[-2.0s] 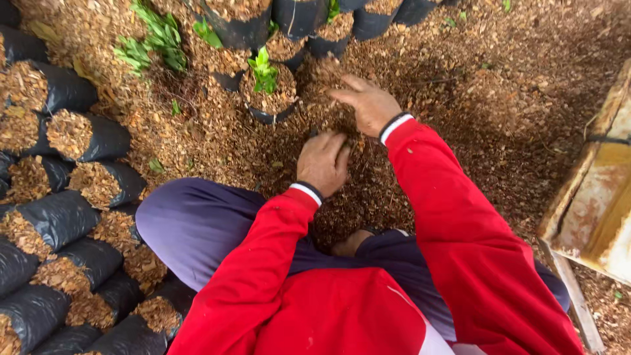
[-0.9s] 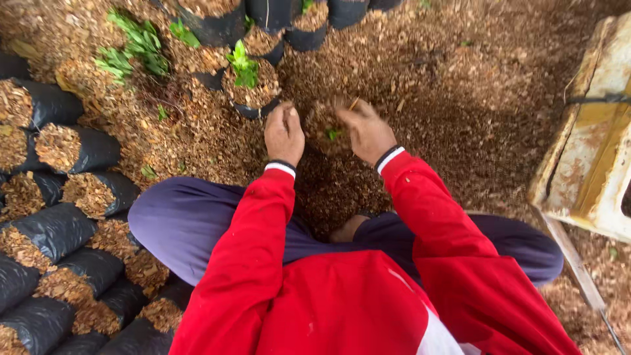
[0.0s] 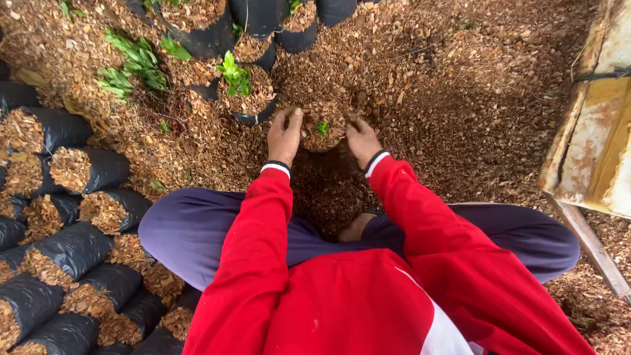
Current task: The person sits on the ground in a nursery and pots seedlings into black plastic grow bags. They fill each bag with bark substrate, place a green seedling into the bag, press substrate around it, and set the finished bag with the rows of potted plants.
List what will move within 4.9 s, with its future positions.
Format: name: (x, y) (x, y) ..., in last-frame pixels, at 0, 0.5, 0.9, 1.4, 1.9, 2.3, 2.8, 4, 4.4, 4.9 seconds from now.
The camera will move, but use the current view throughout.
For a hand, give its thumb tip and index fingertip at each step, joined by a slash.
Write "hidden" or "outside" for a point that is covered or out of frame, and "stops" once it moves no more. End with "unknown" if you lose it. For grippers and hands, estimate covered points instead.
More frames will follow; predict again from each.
left hand: (302, 109)/(294, 109) (288, 119)/(287, 112) (307, 118)/(294, 112) (300, 112)/(295, 105) (299, 120)/(293, 107) (292, 112)/(288, 103) (304, 116)/(307, 108) (306, 132)/(288, 122) (305, 130)/(286, 115) (301, 133)/(283, 128)
right hand: (350, 131)/(350, 114) (349, 152)/(342, 135) (354, 161)/(371, 131) (350, 137)/(351, 116) (345, 138)/(340, 102) (344, 127)/(320, 103) (348, 142)/(331, 116) (352, 126)/(327, 98) (335, 123)/(327, 106) (355, 122)/(333, 96)

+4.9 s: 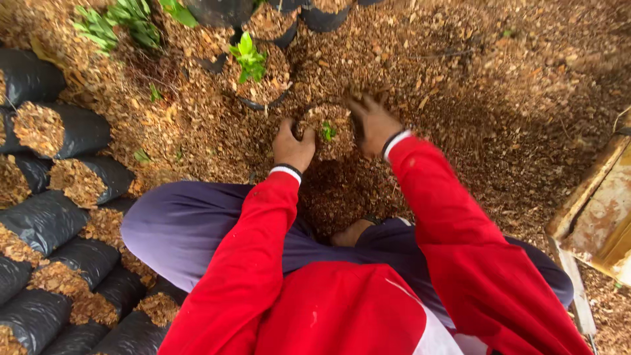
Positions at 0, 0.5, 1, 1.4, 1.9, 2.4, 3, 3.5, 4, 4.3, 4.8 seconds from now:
black grow bag with small seedling: (325, 131) (328, 132) (330, 135) (328, 131) (329, 134) (328, 139) (330, 145) (328, 140) (323, 128) stops
left hand: (310, 129)/(290, 118) (322, 117)/(299, 110) (311, 109)/(312, 116) (323, 109)/(321, 98) (319, 113)/(317, 107) (319, 122)/(315, 107) (341, 146)/(336, 134) (312, 125)/(311, 114) (294, 108)/(296, 110) (313, 123)/(294, 117) (314, 126)/(295, 117)
right hand: (370, 126)/(351, 93) (356, 127)/(352, 105) (361, 147)/(353, 116) (367, 140)/(350, 110) (365, 131)/(343, 106) (381, 127)/(370, 103) (371, 130)/(372, 102) (360, 138)/(338, 111) (349, 133)/(360, 108) (347, 130)/(347, 129) (361, 114)/(328, 85)

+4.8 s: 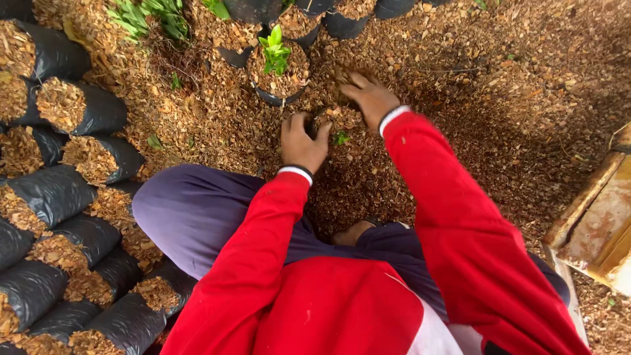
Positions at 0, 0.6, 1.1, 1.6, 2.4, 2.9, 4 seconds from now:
black grow bag with small seedling: (334, 134) (337, 145) (337, 136) (409, 105) (332, 57) (334, 59) (329, 61)
left hand: (327, 127)/(309, 117) (316, 122)/(309, 112) (314, 112)/(314, 114) (358, 58)/(331, 35) (311, 76)/(314, 84) (314, 65)/(315, 38) (342, 198)/(340, 187)
right hand: (372, 121)/(342, 90) (368, 145)/(345, 130) (351, 143)/(361, 118) (435, 115)/(421, 95) (344, 69)/(363, 56) (351, 65)/(337, 39) (410, 209)/(400, 181)

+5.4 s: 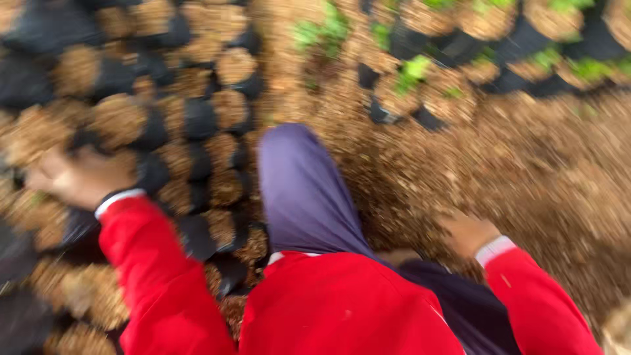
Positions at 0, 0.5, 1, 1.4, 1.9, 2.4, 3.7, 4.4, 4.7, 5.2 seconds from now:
black grow bag filled with bark: (54, 138) (128, 124) (228, 105) (437, 163) (432, 169) (429, 164) (430, 172) (427, 165) (435, 167) (432, 168)
leafy green seedling: hidden hidden hidden hidden hidden hidden (327, 18) (362, 26) (410, 130) (447, 169)
right hand: (443, 237)/(437, 217) (394, 174)/(394, 151) (452, 185)/(461, 173) (472, 176)/(447, 169) (444, 178)/(462, 164) (442, 178)/(458, 159) (442, 186)/(457, 166) (443, 174)/(444, 170) (447, 179)/(467, 164) (433, 188)/(434, 176)

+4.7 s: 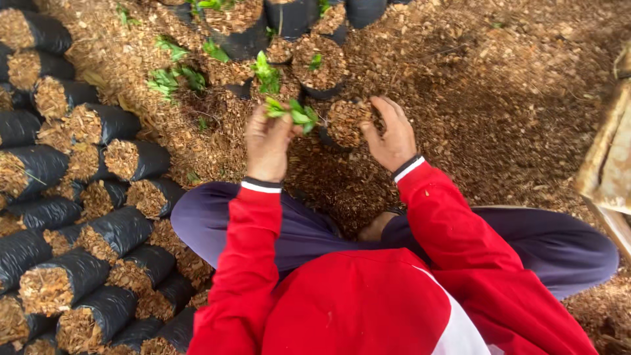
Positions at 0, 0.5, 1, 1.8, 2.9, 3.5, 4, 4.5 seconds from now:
black grow bag filled with bark: (346, 124) (345, 125) (346, 131) (347, 123) (337, 133) stops
leafy green seedling: (292, 112) (356, 120) (305, 131) (299, 121) (310, 126) (317, 122) (314, 124) (326, 127)
left hand: (286, 113)/(284, 108) (337, 144)/(331, 123) (309, 132)/(309, 129) (301, 126)/(299, 120) (311, 126)/(307, 122) (317, 125)/(314, 123) (316, 128)/(312, 125) (326, 132)/(323, 129)
right hand: (361, 129)/(370, 104) (355, 145)/(349, 134) (354, 166)/(358, 124) (344, 159)/(356, 119) (345, 158)/(353, 134) (349, 155)/(347, 130) (341, 161)/(349, 131) (347, 157)/(348, 138)

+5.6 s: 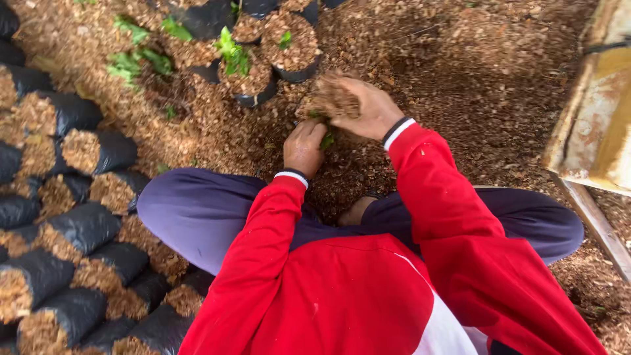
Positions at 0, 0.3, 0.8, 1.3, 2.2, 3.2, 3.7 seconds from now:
leafy green seedling: (322, 132) (320, 146) (326, 140) (323, 141) (332, 134) (323, 129) (325, 125)
left hand: (317, 137)/(321, 131) (315, 146)/(319, 132) (323, 140)/(322, 131) (325, 142)/(322, 116) (323, 142)/(329, 124) (302, 107)/(289, 98) (303, 106)/(286, 98)
right hand: (337, 124)/(337, 90) (324, 121)/(328, 118) (432, 66)/(439, 42) (438, 109)/(459, 83) (345, 118)/(347, 91) (352, 111)/(353, 105) (351, 120)/(354, 112)

